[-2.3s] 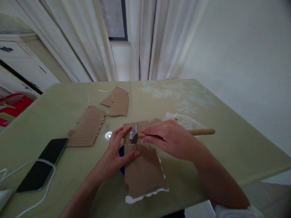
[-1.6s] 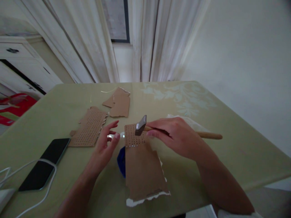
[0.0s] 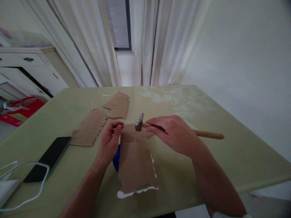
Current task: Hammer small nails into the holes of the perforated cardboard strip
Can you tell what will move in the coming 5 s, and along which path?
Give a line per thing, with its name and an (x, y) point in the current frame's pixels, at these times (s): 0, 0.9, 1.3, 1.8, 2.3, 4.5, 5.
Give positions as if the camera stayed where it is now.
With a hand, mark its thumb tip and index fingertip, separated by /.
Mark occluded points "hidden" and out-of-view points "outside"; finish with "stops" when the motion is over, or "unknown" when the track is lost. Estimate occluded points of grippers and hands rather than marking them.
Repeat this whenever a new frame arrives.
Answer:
hammer with wooden handle: (173, 129) (169, 129) (170, 131) (169, 131) (169, 131) (166, 130) (164, 129)
small metal nail: (122, 126) (131, 137) (132, 138) (132, 138) (132, 139) (133, 140) (132, 142)
left hand: (121, 125)/(123, 125) (131, 140)/(134, 141) (131, 141)/(135, 142) (132, 141)/(135, 142) (131, 140)/(135, 142) (132, 142)/(136, 142) (135, 145)/(137, 141)
right hand: (147, 127)/(145, 129) (145, 129)/(143, 131) (145, 130)/(144, 132) (145, 130)/(143, 132) (145, 131)/(142, 130) (141, 133)/(139, 133) (143, 130)/(139, 131)

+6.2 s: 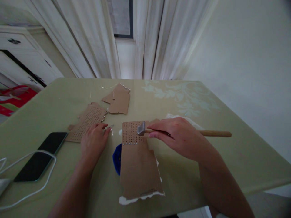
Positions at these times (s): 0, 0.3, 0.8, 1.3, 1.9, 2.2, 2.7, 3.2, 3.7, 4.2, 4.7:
hammer with wooden handle: (176, 131) (177, 131) (178, 132) (183, 132) (180, 132) (180, 133) (180, 134) (182, 135) (180, 135) (179, 135) hidden
small metal nail: hidden hidden (110, 128) (132, 138) (137, 140) (138, 141) (140, 142) (142, 141) (143, 142) stops
left hand: (109, 128)/(108, 127) (108, 128)/(109, 130) (107, 128)/(108, 129) (128, 138)/(132, 139) (134, 142)/(137, 141) (134, 143)/(136, 141) (135, 143)/(139, 141) (139, 142)/(140, 141) (139, 143)/(140, 144) stops
right hand: (149, 133)/(145, 131) (150, 132)/(146, 130) (150, 133)/(145, 130) (153, 132)/(149, 130) (151, 133)/(148, 132) (151, 134)/(148, 132) (151, 135)/(147, 132) (152, 135)/(149, 133) (153, 138)/(148, 135) (151, 138)/(147, 137) unknown

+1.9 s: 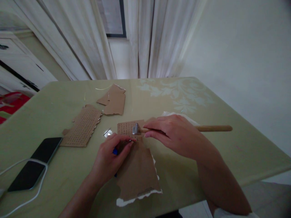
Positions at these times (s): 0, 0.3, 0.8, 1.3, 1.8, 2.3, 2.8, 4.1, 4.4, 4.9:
hammer with wooden handle: (174, 129) (174, 130) (174, 130) (175, 131) (173, 132) (173, 132) hidden (168, 130) (169, 131) (177, 129)
small metal nail: (130, 140) (132, 140) (134, 141) (136, 140) (137, 142) (137, 142) (137, 143) hidden hidden (131, 144)
left hand: (130, 142)/(132, 140) (130, 143)/(132, 141) (131, 143)/(134, 141) (134, 142)/(136, 141) (134, 142)/(135, 144) (134, 142)/(135, 145) (134, 142)/(136, 144) (135, 146)/(133, 136) (131, 143)/(129, 132) (126, 131)/(126, 128)

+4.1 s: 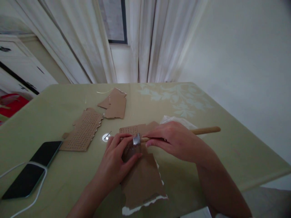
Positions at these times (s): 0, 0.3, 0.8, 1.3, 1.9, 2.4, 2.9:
hammer with wooden handle: (170, 135) (171, 136) (179, 134) stops
small metal nail: (108, 134) (108, 134) (108, 134) (110, 133) (111, 132) (136, 143) (136, 141)
left hand: (137, 150)/(135, 140) (133, 148)/(131, 136) (128, 135)/(128, 131) (110, 129)/(112, 127) (108, 132)/(109, 133) (132, 142)/(133, 141) (135, 143)/(137, 142)
right hand: (146, 142)/(142, 142) (147, 141)/(144, 141) (151, 135)/(148, 135) (151, 134)/(148, 136) (150, 137)/(146, 135) stops

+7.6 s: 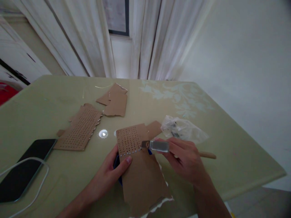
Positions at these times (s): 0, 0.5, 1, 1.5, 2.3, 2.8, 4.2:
hammer with wooden handle: (174, 150) (179, 147) (180, 146) (178, 155) (175, 151) (177, 152) (176, 146)
perforated cardboard strip with torn white edge: (141, 170) (141, 170) (141, 170) (142, 169) (141, 169) (142, 167) (133, 169)
left hand: (130, 154)/(131, 141) (130, 155)/(132, 142) (131, 154)/(131, 141) (131, 155)/(130, 141) (132, 154)/(132, 140) (131, 154)/(131, 140) (119, 148)/(120, 141)
right hand: (161, 148)/(155, 145) (164, 145)/(161, 148) (164, 144)/(160, 144) (155, 151)/(154, 148) (149, 148)/(147, 137) (145, 147)/(147, 140) (162, 131)/(160, 126)

